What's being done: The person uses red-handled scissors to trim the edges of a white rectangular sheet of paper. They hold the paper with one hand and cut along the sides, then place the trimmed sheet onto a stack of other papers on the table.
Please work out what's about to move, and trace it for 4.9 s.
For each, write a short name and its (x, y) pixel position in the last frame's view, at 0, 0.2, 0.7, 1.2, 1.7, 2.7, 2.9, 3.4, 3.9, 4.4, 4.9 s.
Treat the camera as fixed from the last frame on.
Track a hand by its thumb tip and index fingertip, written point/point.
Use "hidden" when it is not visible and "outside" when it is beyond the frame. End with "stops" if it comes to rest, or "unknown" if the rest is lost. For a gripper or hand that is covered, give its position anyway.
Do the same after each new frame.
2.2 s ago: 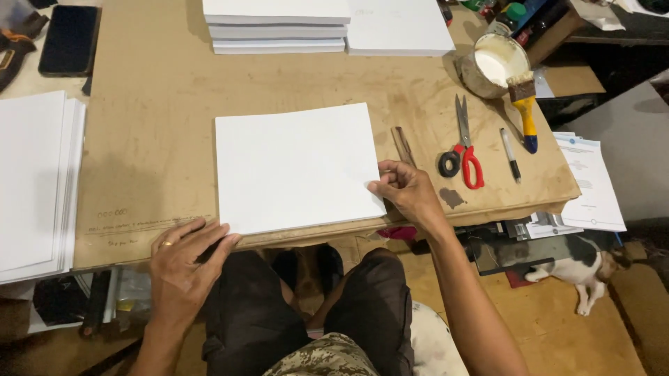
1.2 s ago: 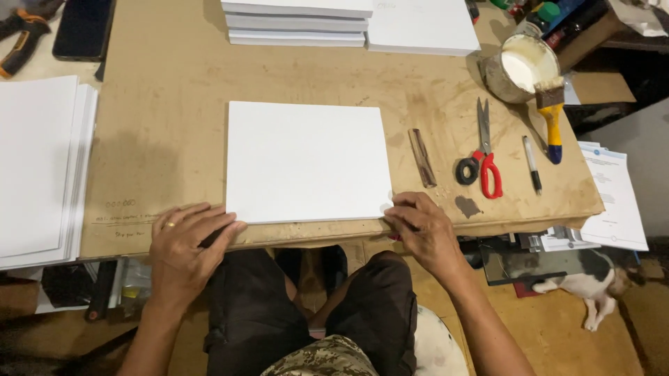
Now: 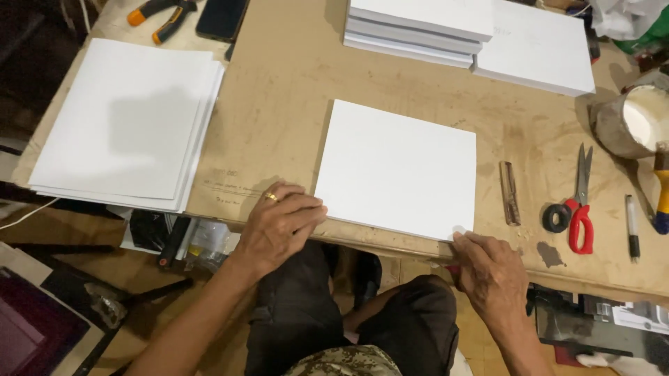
flat brown stick: (509, 193) (509, 193) (509, 193) (509, 193) (523, 215) (379, 233) (325, 214) (331, 228) (427, 234) (520, 199) (540, 207)
left hand: (323, 215)/(326, 215) (320, 215)/(322, 211) (326, 219)/(329, 214) (341, 204)/(335, 200) (323, 217)/(331, 159) (312, 220)/(328, 150) (312, 218)/(329, 151) (300, 230)/(328, 151) (318, 220)/(328, 151) (323, 227)/(333, 218) (327, 227)/(332, 221)
right hand: (460, 249)/(456, 237) (427, 244)/(424, 239) (423, 250)/(410, 243) (524, 216)/(539, 205) (496, 234)/(508, 220) (373, 256)/(383, 218) (329, 245)/(333, 205) (327, 265)/(331, 218) (419, 266)/(433, 222) (510, 217)/(526, 200) (363, 237)/(356, 227)

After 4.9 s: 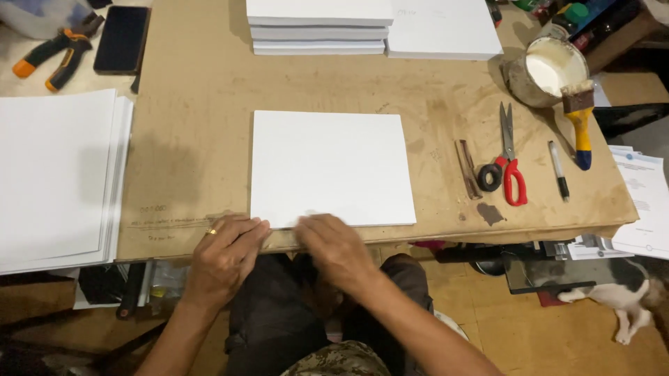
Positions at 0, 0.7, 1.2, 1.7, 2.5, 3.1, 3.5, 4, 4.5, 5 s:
white paper block: (331, 168) (331, 168) (326, 196) (328, 203) (361, 190) (354, 190) (353, 180) (343, 223) (349, 233) (352, 239)
red-handled scissors: (506, 161) (508, 158) (536, 210) (510, 251) (486, 288) (443, 293) (449, 297) (422, 333) (413, 343) (417, 339)
left hand: (268, 239)/(270, 231) (325, 142)/(319, 119) (343, 132)/(333, 138) (336, 257)/(349, 245) (316, 181)/(309, 167) (327, 169)/(320, 161) (352, 234)/(382, 227) (365, 313)/(370, 298) (397, 285)/(391, 281) (404, 294)/(398, 290)
right hand: (303, 240)/(296, 231) (504, 175)/(517, 169) (516, 235)/(537, 228) (483, 273)/(488, 271) (462, 309)/(462, 311) (428, 316)/(428, 316) (431, 318)/(432, 322) (399, 354)/(409, 361) (415, 375)/outside (419, 371)/outside

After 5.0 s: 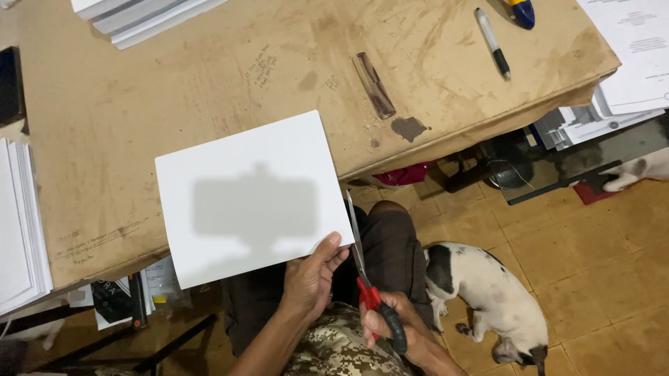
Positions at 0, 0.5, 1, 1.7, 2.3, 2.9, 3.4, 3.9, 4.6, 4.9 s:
left hand: (337, 238)/(337, 235) (336, 238)/(337, 239) (336, 239)/(338, 238) (337, 237)/(331, 229) (336, 238)/(328, 228) (336, 238)/(323, 222) (336, 239)/(332, 234) (338, 237)/(322, 223) (338, 237)/(323, 223) (337, 237)/(317, 219)
right hand: (365, 310)/(362, 322) (367, 311)/(362, 323) (370, 310)/(364, 327) (350, 311)/(366, 324) (347, 307)/(375, 320) (367, 306)/(366, 325) (371, 307)/(364, 317) (348, 312)/(365, 323) (351, 312)/(363, 323) (348, 311)/(374, 325)

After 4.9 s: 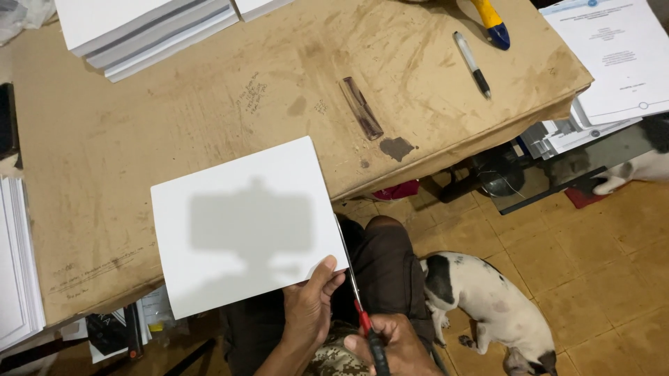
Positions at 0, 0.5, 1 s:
left hand: (331, 259)/(311, 242) (319, 261)/(309, 246) (302, 271)/(286, 257)
right hand: (346, 334)/(373, 346) (349, 333)/(368, 345) (349, 328)/(355, 331)

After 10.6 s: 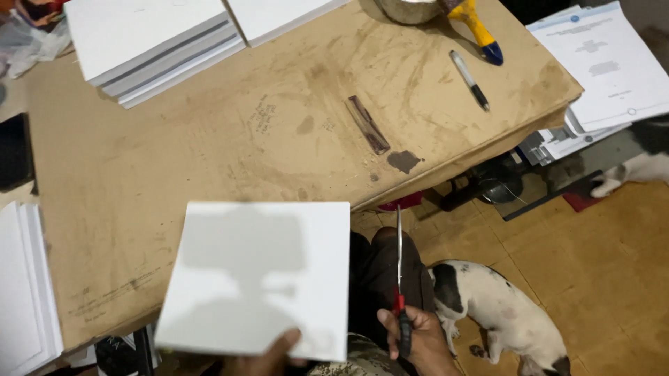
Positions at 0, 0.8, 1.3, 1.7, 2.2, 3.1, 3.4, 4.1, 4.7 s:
white paper block: (261, 278) (230, 233) (230, 234) (230, 236) (233, 232) (223, 239) (215, 210) (231, 227) (241, 225)
red-handled scissors: (399, 292) (402, 287) (402, 288) (405, 286) (409, 284) (426, 266) (418, 271) (411, 283) (401, 298)
left hand: (285, 321)/(275, 297) (276, 303)/(290, 299) (273, 304)/(291, 301) (251, 299)/(260, 287) (208, 319)/(191, 299) (226, 295)/(234, 285) (161, 248)/(146, 222) (160, 277)/(135, 269) (303, 282)/(301, 269)
right hand: (380, 313)/(414, 325) (383, 311)/(397, 325) (383, 310)/(395, 325) (386, 307)/(402, 322) (389, 307)/(403, 324) (412, 292)/(414, 287) (408, 296)/(412, 300) (392, 302)/(410, 318) (382, 322)/(391, 330)

